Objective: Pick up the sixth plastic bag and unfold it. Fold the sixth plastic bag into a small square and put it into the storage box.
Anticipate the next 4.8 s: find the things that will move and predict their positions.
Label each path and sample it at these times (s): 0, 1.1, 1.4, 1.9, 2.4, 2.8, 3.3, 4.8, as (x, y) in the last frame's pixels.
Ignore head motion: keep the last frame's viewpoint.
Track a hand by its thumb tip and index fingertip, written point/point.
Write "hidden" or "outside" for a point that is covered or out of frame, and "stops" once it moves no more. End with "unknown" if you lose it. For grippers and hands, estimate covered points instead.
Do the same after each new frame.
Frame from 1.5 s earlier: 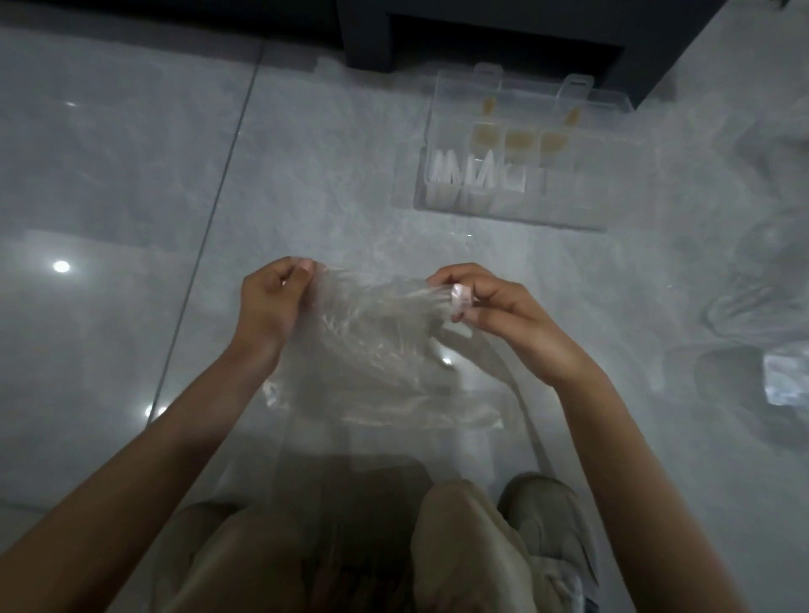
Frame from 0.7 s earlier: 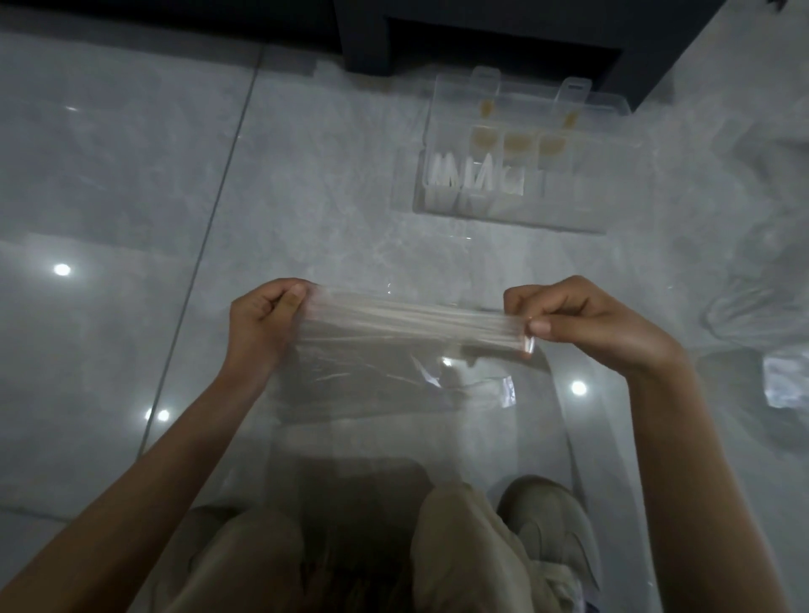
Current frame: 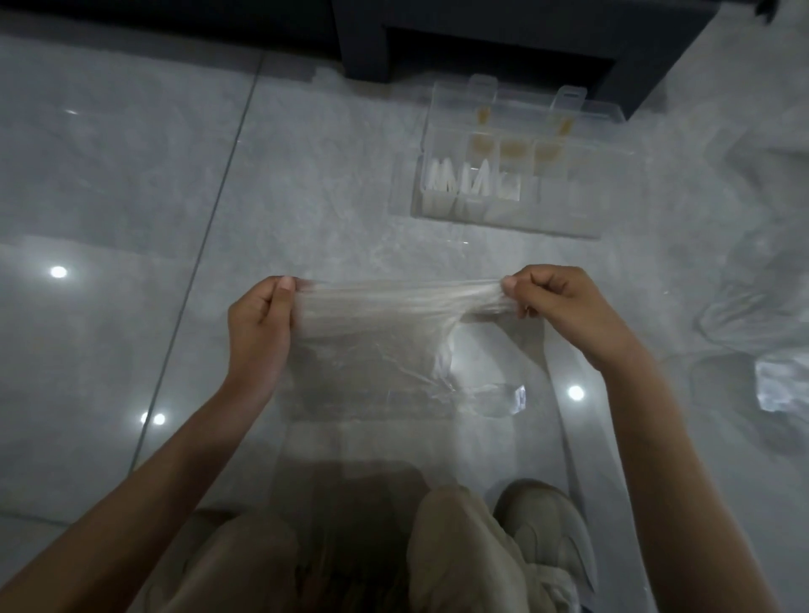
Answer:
clear plastic bag: (392, 341) (394, 338) (393, 343) (387, 334) (391, 334) (392, 340) (388, 341) (386, 324)
left hand: (283, 279)/(308, 290) (275, 283)/(305, 289) (283, 288)/(310, 295) (271, 275)/(299, 275) (337, 335)/(322, 289) (344, 348)/(317, 283) (370, 413)/(376, 350) (310, 309)/(310, 282)
right hand: (503, 277)/(518, 309) (513, 257)/(506, 256) (487, 269)/(485, 267) (514, 263)/(502, 247) (357, 329)/(356, 294) (457, 303)/(497, 257) (518, 346)/(525, 299) (439, 327)/(435, 329)

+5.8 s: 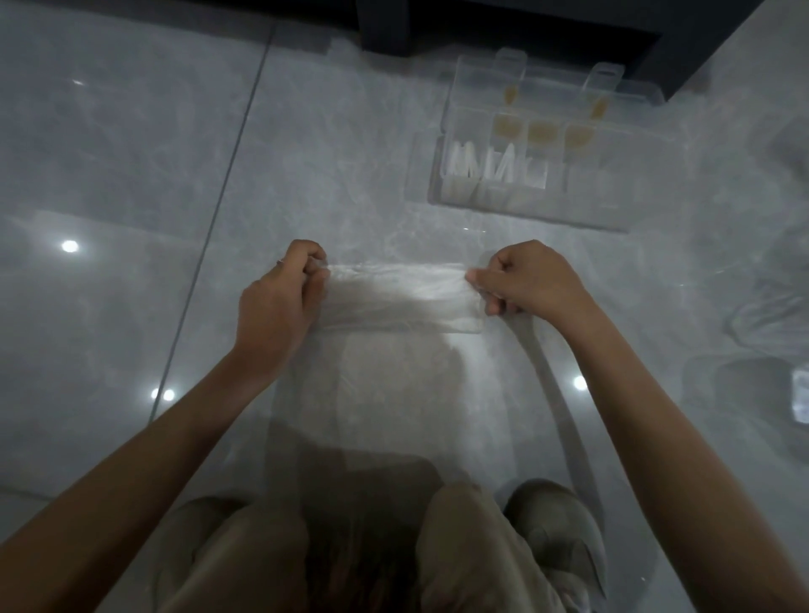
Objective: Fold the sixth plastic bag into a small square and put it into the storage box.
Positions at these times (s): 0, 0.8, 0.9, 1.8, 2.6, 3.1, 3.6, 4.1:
clear plastic bag: (399, 298) (414, 299) (415, 299) (412, 296) (413, 296) (411, 295) (412, 291) (411, 285)
left hand: (322, 264)/(314, 260) (376, 302)/(370, 254) (379, 303)/(371, 253) (378, 321)/(361, 256) (363, 327)/(365, 321) (359, 313)/(361, 316) (363, 326)/(361, 310) (333, 288)/(325, 250)
right hand: (471, 270)/(490, 294) (478, 276)/(489, 293) (487, 278)/(500, 297) (430, 311)/(457, 265) (449, 330)/(437, 312) (417, 340)/(434, 309) (445, 307)/(442, 311) (446, 297)/(448, 301)

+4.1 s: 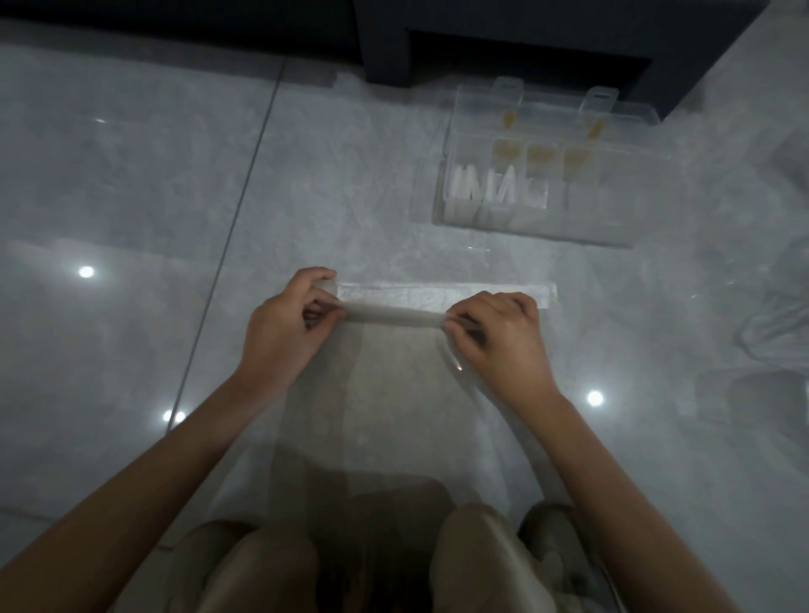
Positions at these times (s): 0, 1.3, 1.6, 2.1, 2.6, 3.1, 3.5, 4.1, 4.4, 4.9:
clear plastic bag: (417, 305) (423, 300) (425, 300) (424, 299) (434, 300) (428, 298) (418, 301) (404, 315) stops
left hand: (341, 309)/(333, 272) (362, 303)/(366, 269) (377, 329)/(361, 282) (369, 328)/(358, 277) (357, 325)/(354, 276) (352, 323)/(340, 270) (388, 349)/(381, 292) (400, 360)/(392, 308) stops
right hand: (452, 315)/(454, 320) (473, 276)/(481, 288) (472, 275)/(481, 287) (463, 288)/(481, 273) (377, 327)/(397, 285) (465, 309)/(479, 274) (471, 304)/(476, 294) (433, 372)/(448, 353) (436, 338)/(438, 309) (475, 359)/(429, 349)

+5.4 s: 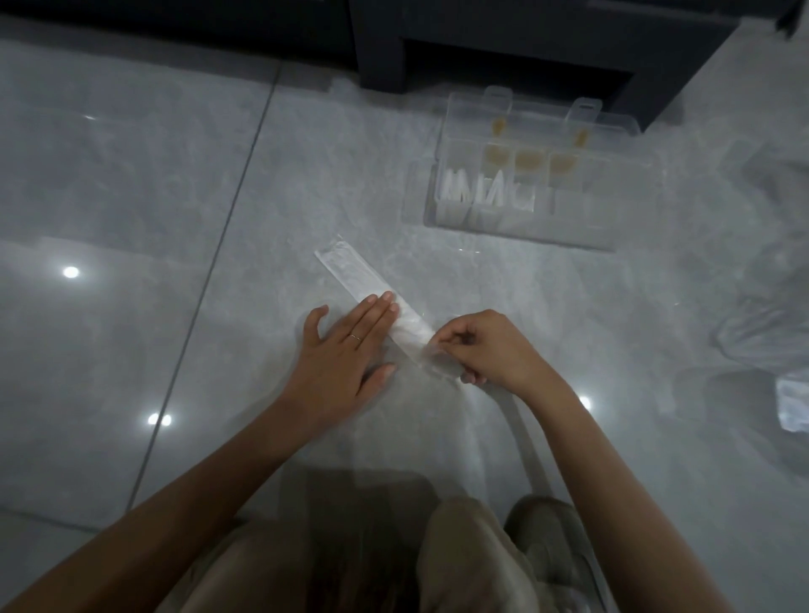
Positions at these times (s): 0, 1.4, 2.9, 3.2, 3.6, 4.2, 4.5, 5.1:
clear plastic bag: (394, 312) (382, 300) (379, 300) (378, 299) (383, 295) (403, 309) stops
left hand: (391, 357)/(388, 307) (397, 309)/(389, 313) (394, 362)/(398, 309) (392, 360)/(399, 308) (399, 362)/(407, 314) (395, 312)/(409, 340) (407, 307)/(400, 332) (405, 314)/(398, 320)
right hand: (449, 345)/(435, 352) (464, 388)/(432, 356) (455, 333)/(449, 338) (447, 328)/(445, 338) (434, 334)/(432, 335) (406, 299)/(412, 298) (410, 282)/(411, 286) (427, 272)/(418, 274)

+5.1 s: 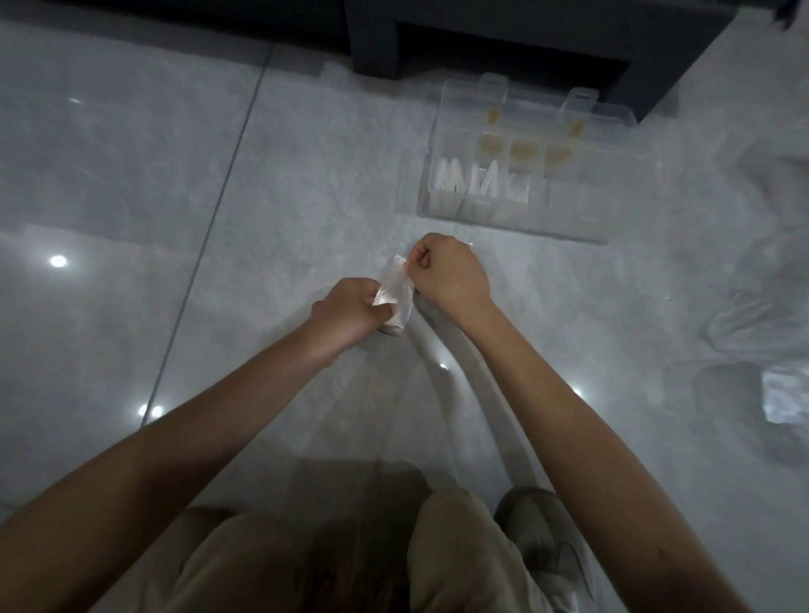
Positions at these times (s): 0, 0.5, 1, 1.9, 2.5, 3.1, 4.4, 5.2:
left hand: (397, 305)/(390, 311) (395, 306)/(389, 316) (404, 324)/(383, 317) (421, 333)/(398, 328) (393, 379)/(386, 321) (397, 393)/(391, 319) (405, 400)/(397, 324) (395, 317)/(378, 274)
right hand: (420, 263)/(410, 264) (422, 261)/(411, 263) (418, 259)/(415, 260) (415, 258)/(415, 268) (419, 263)/(412, 268) (425, 251)/(418, 242) (401, 269)/(405, 262) (401, 269)/(398, 266)

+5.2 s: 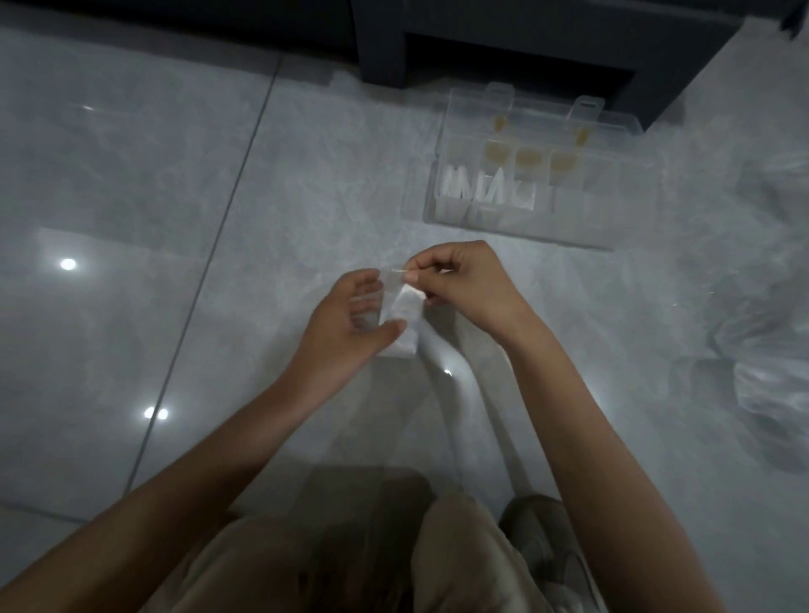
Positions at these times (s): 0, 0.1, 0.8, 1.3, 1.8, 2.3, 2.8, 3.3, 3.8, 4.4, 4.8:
clear plastic bag: (401, 312) (398, 314) (403, 309) (415, 319) (420, 311) (421, 299) (425, 294) (567, 220) (587, 188) (559, 188) (554, 190)
left hand: (400, 322)/(384, 280) (406, 323)/(398, 298) (391, 308)/(399, 292) (388, 309)/(403, 306) (413, 305)/(416, 286) (421, 314)/(412, 281) (411, 261)/(417, 290) (467, 229)/(468, 237) (498, 233)/(531, 198) (520, 224)/(508, 196) (508, 226)/(519, 187)
right hand: (407, 275)/(405, 272) (402, 275)/(400, 271) (418, 308)/(420, 299) (436, 308)/(411, 299) (445, 301)/(419, 287) (434, 277)/(428, 293) (437, 270)/(427, 283) (558, 225)/(559, 228) (595, 182)/(597, 185) (560, 186)/(556, 199) (560, 187)/(542, 209)

